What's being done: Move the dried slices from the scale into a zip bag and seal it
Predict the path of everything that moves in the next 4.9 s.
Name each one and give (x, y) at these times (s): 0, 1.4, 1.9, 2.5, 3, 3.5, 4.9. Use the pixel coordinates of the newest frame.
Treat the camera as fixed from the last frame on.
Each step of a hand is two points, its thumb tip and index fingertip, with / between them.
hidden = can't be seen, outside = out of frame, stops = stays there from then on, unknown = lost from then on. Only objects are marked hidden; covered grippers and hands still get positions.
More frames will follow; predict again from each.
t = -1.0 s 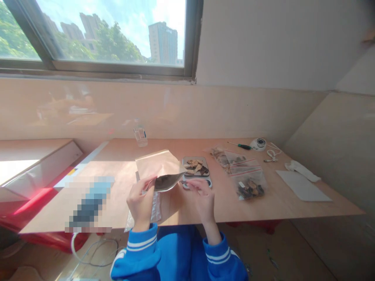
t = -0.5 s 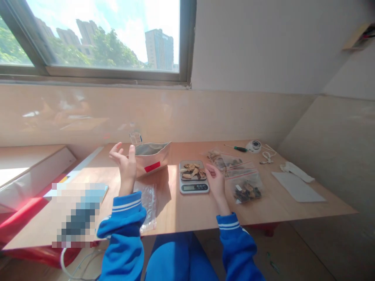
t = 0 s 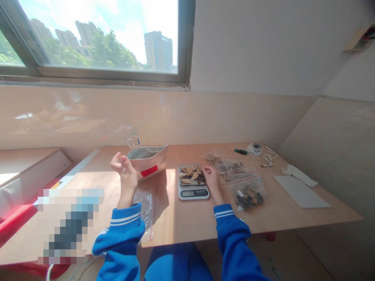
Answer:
clear zip bag: (144, 212) (144, 212) (138, 215) (139, 215) (153, 209) (183, 202) (171, 215)
right hand: (204, 168)/(202, 169) (216, 179)/(210, 184) (215, 180)/(209, 184) (215, 189)/(207, 192) (197, 190)/(189, 193) (188, 193)/(183, 193) (208, 185)/(208, 180)

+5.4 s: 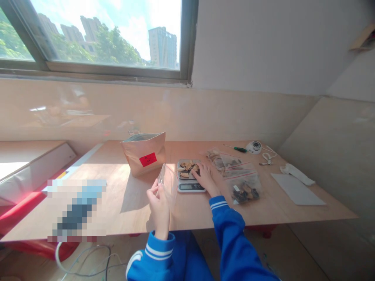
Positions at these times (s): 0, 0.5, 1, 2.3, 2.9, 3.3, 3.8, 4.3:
bunch of dried slices: (189, 170) (190, 169) (176, 177) (165, 188) stops
right hand: (193, 170)/(196, 164) (199, 168)/(200, 167) (167, 182)/(168, 180) (184, 170)/(182, 166) (185, 162)/(183, 162) (173, 165)/(173, 159) (181, 167)/(182, 165) (183, 165)/(183, 166)

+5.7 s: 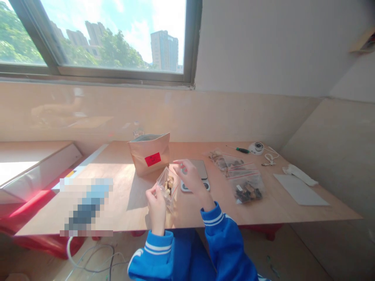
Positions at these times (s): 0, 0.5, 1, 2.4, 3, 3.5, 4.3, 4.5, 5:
clear zip bag: (169, 188) (170, 188) (184, 198) (186, 201) stops
bunch of dried slices: (169, 186) (170, 187) (183, 202) (185, 206) stops
left hand: (157, 186)/(157, 189) (158, 186)/(160, 189) (169, 187)/(169, 186) (167, 192)/(166, 191) (170, 193)/(169, 191) (174, 194)/(172, 193) (177, 195)/(176, 193) (177, 196)/(177, 193) (180, 196)/(179, 195)
right hand: (176, 166)/(174, 163) (173, 193)/(176, 179) (195, 190)/(192, 194) (204, 188)/(203, 189) (202, 191)/(201, 191) (200, 190)/(199, 189) (199, 192)/(197, 190) (199, 192)/(198, 191) (195, 194)/(194, 194)

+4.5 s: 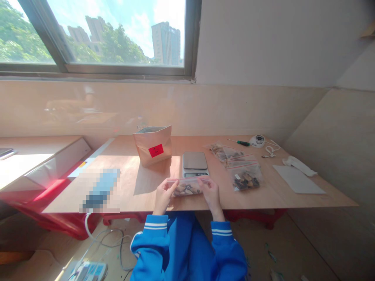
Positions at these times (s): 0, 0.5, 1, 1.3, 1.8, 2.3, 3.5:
right hand: (198, 179)/(197, 179) (195, 181)/(194, 181) (192, 183)/(190, 182) (190, 181)/(189, 182) (191, 181)/(190, 180) (191, 181)/(190, 181) (195, 177)/(192, 179)

